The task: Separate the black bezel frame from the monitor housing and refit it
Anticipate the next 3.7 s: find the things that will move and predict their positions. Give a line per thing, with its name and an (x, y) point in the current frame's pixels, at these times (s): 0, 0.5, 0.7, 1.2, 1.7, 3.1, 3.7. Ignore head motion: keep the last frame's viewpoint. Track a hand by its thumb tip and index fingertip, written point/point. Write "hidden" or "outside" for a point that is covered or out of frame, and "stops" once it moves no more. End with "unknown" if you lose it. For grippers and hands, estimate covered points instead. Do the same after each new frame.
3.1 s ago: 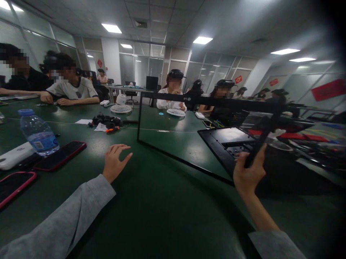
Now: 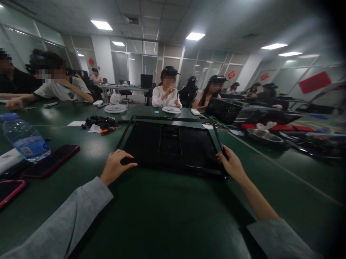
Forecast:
black monitor bezel frame: (171, 142) (171, 145) (171, 145) (170, 147) (170, 146) (165, 148) (165, 148)
left hand: (136, 164)/(132, 158) (136, 165)/(137, 159) (137, 164)/(137, 160) (138, 170)/(134, 164) (137, 166)/(134, 161) (120, 152)/(117, 148) (119, 152)/(117, 148)
right hand: (218, 153)/(220, 144) (220, 156)/(219, 149) (218, 157)/(219, 149) (217, 155)/(219, 148) (218, 155)/(220, 148) (213, 156)/(213, 148) (213, 155)/(213, 148)

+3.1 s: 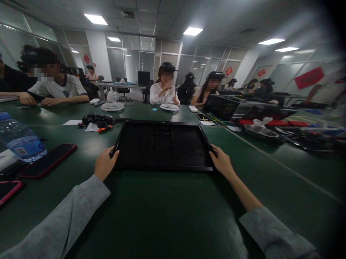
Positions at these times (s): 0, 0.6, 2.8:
black monitor housing: (163, 145) (163, 145) (225, 140)

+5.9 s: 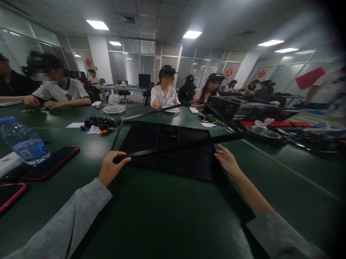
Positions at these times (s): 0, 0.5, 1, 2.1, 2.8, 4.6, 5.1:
black monitor bezel frame: (174, 130) (169, 143) (171, 147) (169, 148) (170, 151) (244, 140) (211, 128)
black monitor housing: (170, 147) (169, 148) (169, 148) (169, 148) (170, 151) (237, 146) (237, 146)
left hand: (129, 158)/(125, 156) (134, 165)/(131, 159) (136, 169)/(135, 163) (125, 155)/(123, 151) (122, 153)/(119, 151) (118, 151)/(117, 150) (115, 149)/(112, 145)
right hand: (214, 152)/(216, 147) (216, 153)/(217, 146) (219, 156)/(219, 149) (217, 155)/(217, 148) (216, 159)/(214, 153) (264, 163)/(300, 158) (239, 149)/(264, 138)

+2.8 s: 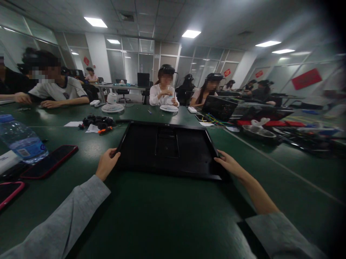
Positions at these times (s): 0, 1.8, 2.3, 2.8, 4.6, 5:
black monitor bezel frame: (169, 149) (240, 138) (209, 126) (164, 148) (171, 134) (163, 124)
black monitor housing: (169, 149) (234, 144) (234, 144) (234, 144) (230, 144) (201, 140)
left hand: (121, 151)/(118, 149) (117, 149)/(116, 148) (114, 147)/(111, 143) (113, 152)/(115, 145) (126, 156)/(123, 154) (122, 151)/(119, 149)
right hand: (213, 157)/(211, 151) (259, 160)/(293, 155) (235, 146)/(259, 136) (205, 153)/(207, 144) (240, 162)/(273, 157) (220, 160)/(235, 152)

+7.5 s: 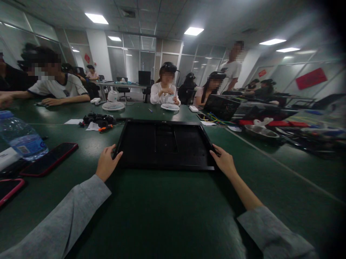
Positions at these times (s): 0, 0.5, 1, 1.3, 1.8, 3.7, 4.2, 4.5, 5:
black monitor bezel frame: (165, 145) (165, 144) (164, 146) (164, 146) (163, 146) hidden (251, 139) (217, 126) (175, 129)
black monitor housing: (165, 145) (165, 144) (164, 146) (164, 146) (163, 146) hidden (244, 144) stops
left hand: (121, 151)/(116, 145) (121, 152)/(119, 148) (119, 149)/(118, 151) (118, 149)/(117, 151) (118, 149)/(117, 152) (115, 149)/(114, 147) (115, 149)/(114, 147) (115, 148)/(114, 146) (117, 147)/(116, 141)

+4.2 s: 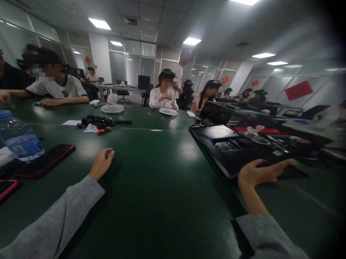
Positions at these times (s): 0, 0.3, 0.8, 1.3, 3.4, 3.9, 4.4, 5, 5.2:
black monitor bezel frame: (243, 145) (213, 132) (173, 134) (159, 149) (165, 137) (162, 125) (164, 131) (167, 142) (166, 142)
black monitor housing: (237, 150) (237, 150) (237, 150) (237, 150) hidden hidden (165, 145) stops
left hand: (114, 151)/(113, 149) (113, 151)/(112, 148) (116, 150)/(114, 143) (111, 153)/(112, 154) (127, 159)/(124, 157) (124, 154)/(120, 152) (124, 156)/(120, 153) (132, 162)/(132, 156) (132, 162)/(133, 156)
right hand: (253, 161)/(289, 159) (229, 149)/(247, 141) (224, 150)/(240, 141) (200, 161)/(202, 151) unknown

